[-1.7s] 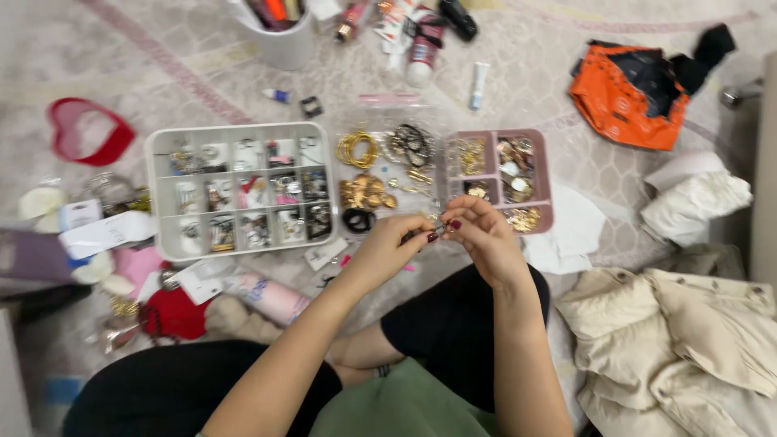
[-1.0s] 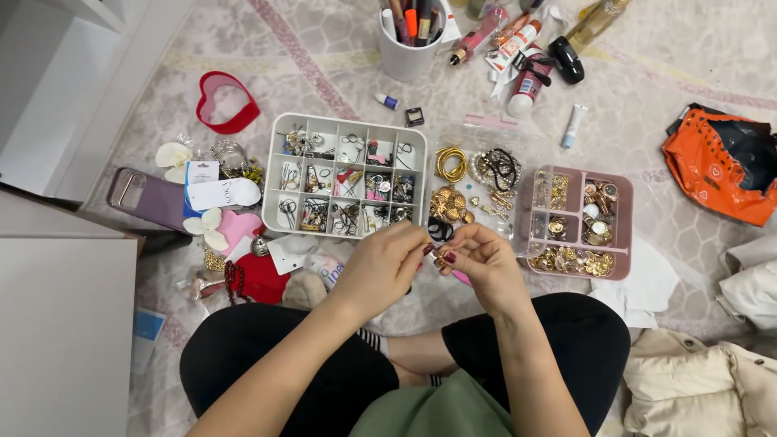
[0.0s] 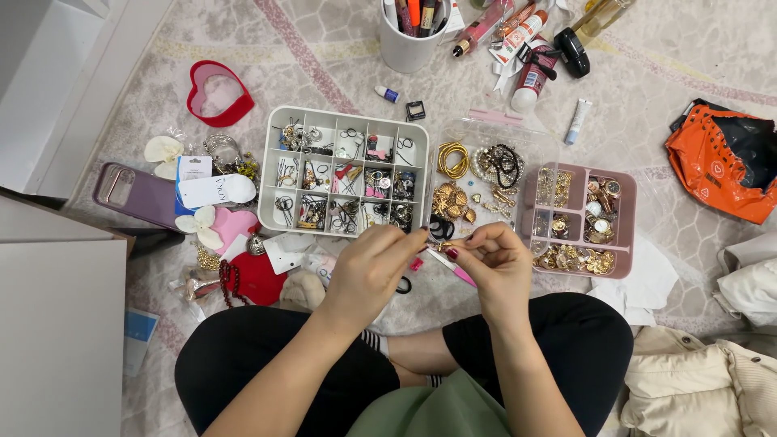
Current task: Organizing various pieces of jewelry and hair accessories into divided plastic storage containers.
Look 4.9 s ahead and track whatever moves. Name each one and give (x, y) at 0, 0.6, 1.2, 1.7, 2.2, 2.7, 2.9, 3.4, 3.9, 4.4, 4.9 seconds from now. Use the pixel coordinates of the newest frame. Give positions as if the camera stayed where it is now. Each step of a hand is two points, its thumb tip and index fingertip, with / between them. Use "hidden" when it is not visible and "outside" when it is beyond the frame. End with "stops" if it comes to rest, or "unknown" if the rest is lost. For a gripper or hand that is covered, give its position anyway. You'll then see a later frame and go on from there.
small gold ring: (444, 246) (444, 261) (450, 260) (451, 265) (445, 270) (474, 291) (528, 292) (594, 275) (594, 262) (560, 224) hidden
small silver ring: (431, 244) (434, 258) (445, 255) (444, 257) (441, 257) hidden hidden hidden hidden (463, 191) (284, 179)
left hand: (414, 255)/(421, 231) (428, 255)/(435, 254) (435, 263)/(439, 253) (440, 276)/(442, 262) (438, 272)/(438, 268) (467, 285)/(470, 282) (521, 291)/(525, 281) (589, 273)/(592, 274) (599, 256)/(598, 259) (458, 198)/(462, 190) (280, 184)/(282, 183)
right hand: (455, 250)/(471, 242) (455, 261)/(459, 250) (461, 257)/(459, 250) (462, 268)/(456, 260) (453, 270)/(450, 262) (470, 292)/(470, 284) (531, 293)/(528, 286) (602, 277)/(596, 270) (591, 271)/(588, 266) (564, 222)/(564, 217) (574, 205)/(571, 194)

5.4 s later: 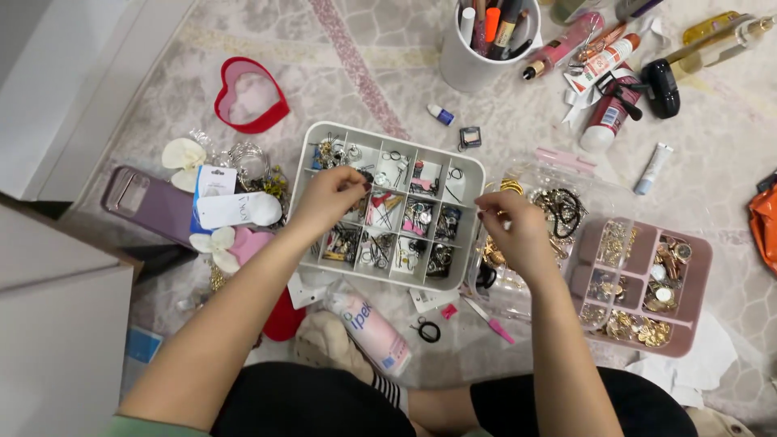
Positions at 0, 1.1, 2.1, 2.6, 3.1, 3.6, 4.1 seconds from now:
small silver ring: (368, 186) (406, 210) (388, 196) (386, 196) (379, 202) (406, 208) (419, 210)
left hand: (364, 190)/(364, 189) (400, 199)/(424, 198) (382, 186)/(380, 183) (382, 196)/(383, 187) (363, 198)/(386, 190) (395, 206)/(408, 209) (408, 210)/(417, 206)
right hand: (482, 215)/(480, 202) (419, 227)/(415, 209) (438, 241)/(438, 211) (438, 255)/(436, 253) (443, 252)/(443, 252) (443, 229)/(433, 229) (438, 223)/(431, 223)

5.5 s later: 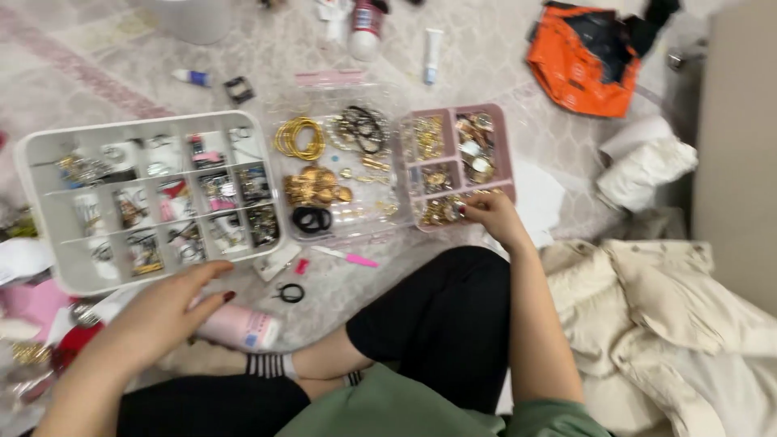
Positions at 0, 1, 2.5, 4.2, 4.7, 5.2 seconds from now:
white divided organizer tray: (155, 200) (181, 198) (122, 222) outside outside outside
white earring card: (277, 260) (277, 260) (277, 260) (277, 260) (277, 260) (267, 273)
left hand: (223, 292)/(228, 260) (80, 266)/(71, 262) outside unknown
right hand: (465, 210)/(464, 211) (278, 287)/(296, 284) (267, 236)/(260, 239) outside (296, 293)/(277, 282) (274, 280)/(258, 274)

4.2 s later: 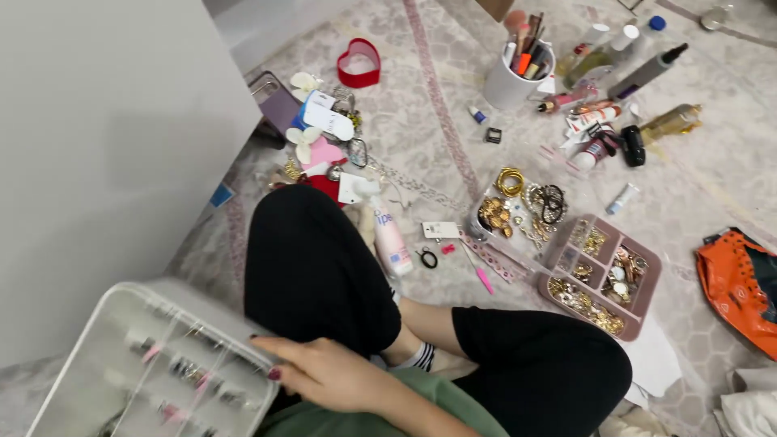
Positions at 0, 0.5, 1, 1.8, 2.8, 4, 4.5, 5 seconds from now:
white divided organizer tray: (158, 370) (151, 341) (151, 341) hidden hidden hidden hidden hidden
white earring card: (441, 229) (441, 229) (440, 220) (452, 208) (472, 210) (480, 238) (479, 239) (466, 251)
right hand: (292, 365)/(273, 326) (448, 240)/(446, 224) (451, 217)/(444, 210) (466, 223)/(464, 206) (483, 213)/(491, 206) (479, 228)/(480, 226) (480, 231)/(480, 226) (469, 242)/(470, 235)

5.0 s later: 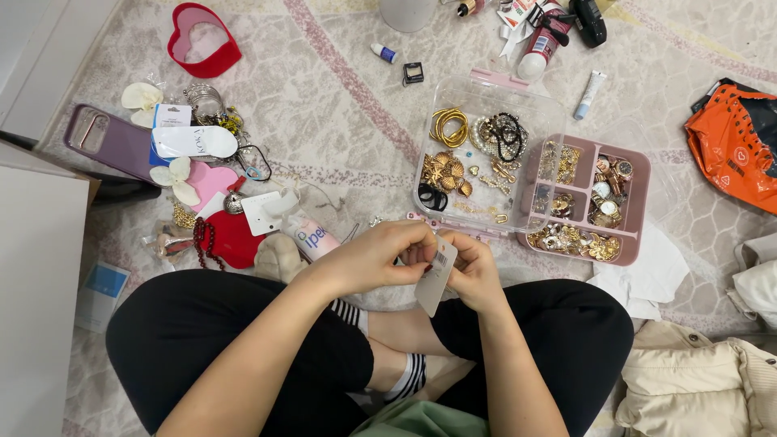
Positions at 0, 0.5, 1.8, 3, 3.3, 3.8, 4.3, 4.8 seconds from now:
white earring card: (436, 276) (435, 270) (373, 290) stops
small stud earring: hidden hidden (441, 240) (441, 233) (441, 234) (429, 227) (423, 229) (513, 235)
left hand: (423, 273)/(423, 258) (421, 253)/(429, 250) (424, 236)/(436, 232) (430, 233)/(439, 224) (429, 236)/(435, 232) (423, 231)/(432, 230) (421, 236)/(429, 235) (405, 263)/(405, 258)
right hand: (435, 267)/(434, 254) (434, 264)/(433, 253) (447, 245)/(454, 242) (442, 239)/(450, 236) (442, 237)/(448, 233) (435, 238)/(435, 222) (430, 241)/(431, 229) (518, 245)/(516, 233)

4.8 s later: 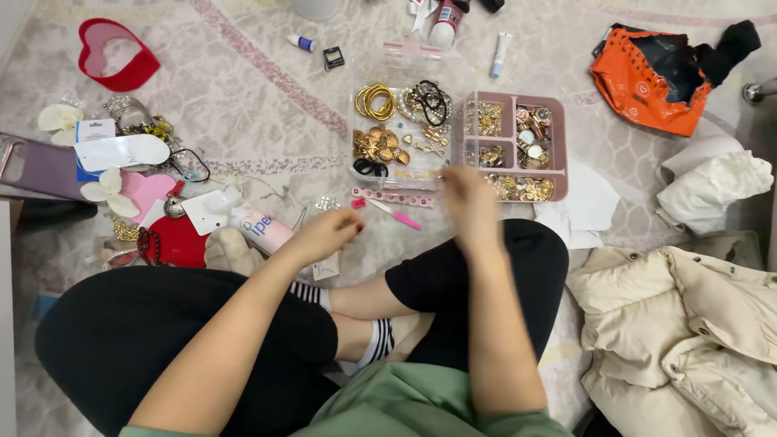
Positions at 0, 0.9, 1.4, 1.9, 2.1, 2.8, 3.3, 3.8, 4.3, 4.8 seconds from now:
white earring card: (325, 266) (383, 247) (391, 238) (395, 250) (399, 253) (402, 276) (397, 268) (394, 258) (393, 248) (393, 247)
left hand: (354, 229)/(355, 225) (375, 254)/(379, 242) (381, 258)/(387, 244) (387, 262)/(386, 255) (393, 271)/(392, 260) (397, 296)/(395, 286) (397, 303)/(395, 296) (390, 286)/(389, 283) (389, 282)/(387, 278) (389, 279)/(387, 276)
right hand: (447, 186)/(442, 174) (392, 273)/(389, 253) (398, 259)/(398, 249) (403, 263)/(404, 252) (404, 262)/(406, 255) (409, 286)/(408, 282) (412, 279)/(413, 273) (421, 276)/(421, 270) (409, 278)/(411, 270) (408, 277)/(411, 269)

